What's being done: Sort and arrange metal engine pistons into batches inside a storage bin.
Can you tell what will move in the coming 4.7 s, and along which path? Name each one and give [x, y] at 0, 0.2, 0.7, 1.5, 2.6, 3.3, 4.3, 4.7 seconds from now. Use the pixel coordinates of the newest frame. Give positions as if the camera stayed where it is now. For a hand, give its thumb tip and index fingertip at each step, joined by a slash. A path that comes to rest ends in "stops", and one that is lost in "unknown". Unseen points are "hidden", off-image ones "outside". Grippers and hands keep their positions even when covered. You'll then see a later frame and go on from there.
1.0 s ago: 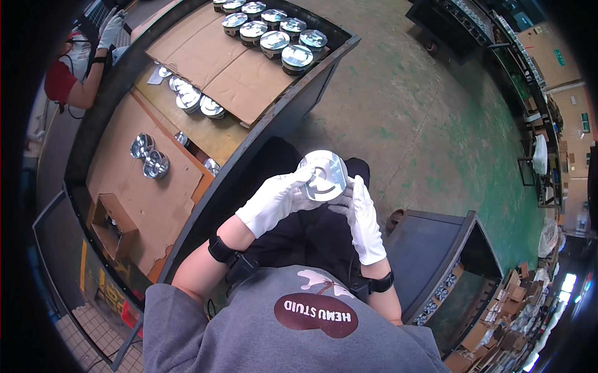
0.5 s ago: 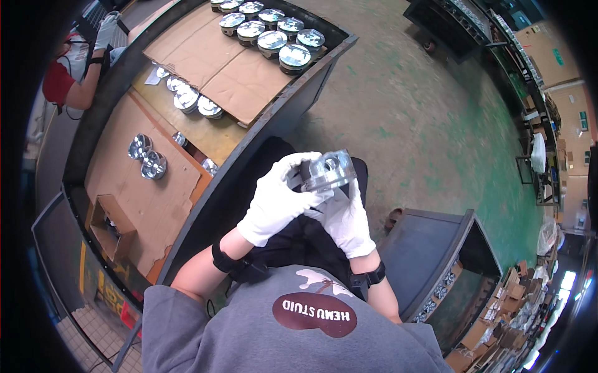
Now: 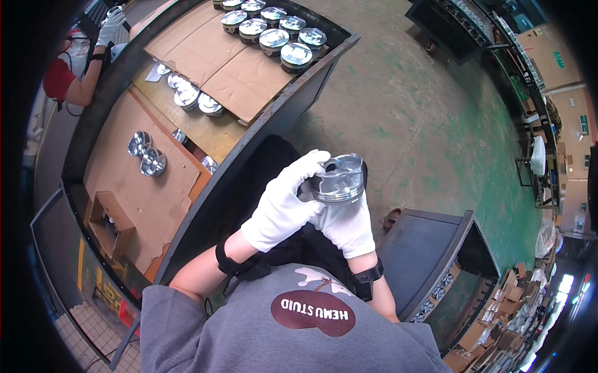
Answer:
shiny metal piston: [337, 179] [332, 177] [323, 182] [330, 179] [335, 176] [335, 186] [341, 193] [344, 199]
left hand: [319, 200]/[321, 171] [306, 194]/[314, 155] [335, 207]/[318, 161] [323, 199]/[312, 168] [314, 196]/[309, 163] [343, 211]/[322, 162] [349, 219]/[332, 172] [344, 221]/[334, 175]
right hand: [358, 176]/[326, 165] [363, 173]/[326, 163] [346, 188]/[342, 169] [362, 179]/[335, 167] [314, 192]/[355, 168] [365, 180]/[343, 159] [337, 196]/[323, 174] [342, 191]/[331, 166]

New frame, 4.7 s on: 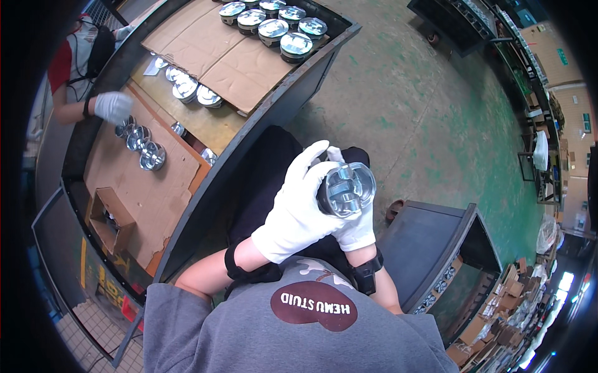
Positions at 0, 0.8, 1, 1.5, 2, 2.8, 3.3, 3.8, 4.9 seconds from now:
shiny metal piston: [347, 190] [157, 167] [162, 169] [168, 176] stops
shiny metal piston: [296, 48] [296, 48] [296, 48] [296, 48] [294, 49] [327, 167] [342, 173] [343, 182] [338, 188]
left hand: [346, 212]/[336, 165] [198, 167]/[184, 154] [180, 172]/[172, 165] [237, 89]/[226, 66] [293, 60]/[299, 27] [330, 209]/[306, 149] [331, 204]/[334, 182] [323, 180]/[325, 168] [326, 182]/[334, 185]
right hand: [344, 182]/[332, 156] [340, 171]/[318, 152] [329, 170]/[308, 156] [326, 170]/[307, 160] [344, 170]/[330, 159] [349, 176]/[351, 151] [360, 181]/[365, 154] [362, 186]/[366, 159] [365, 170]/[354, 159]

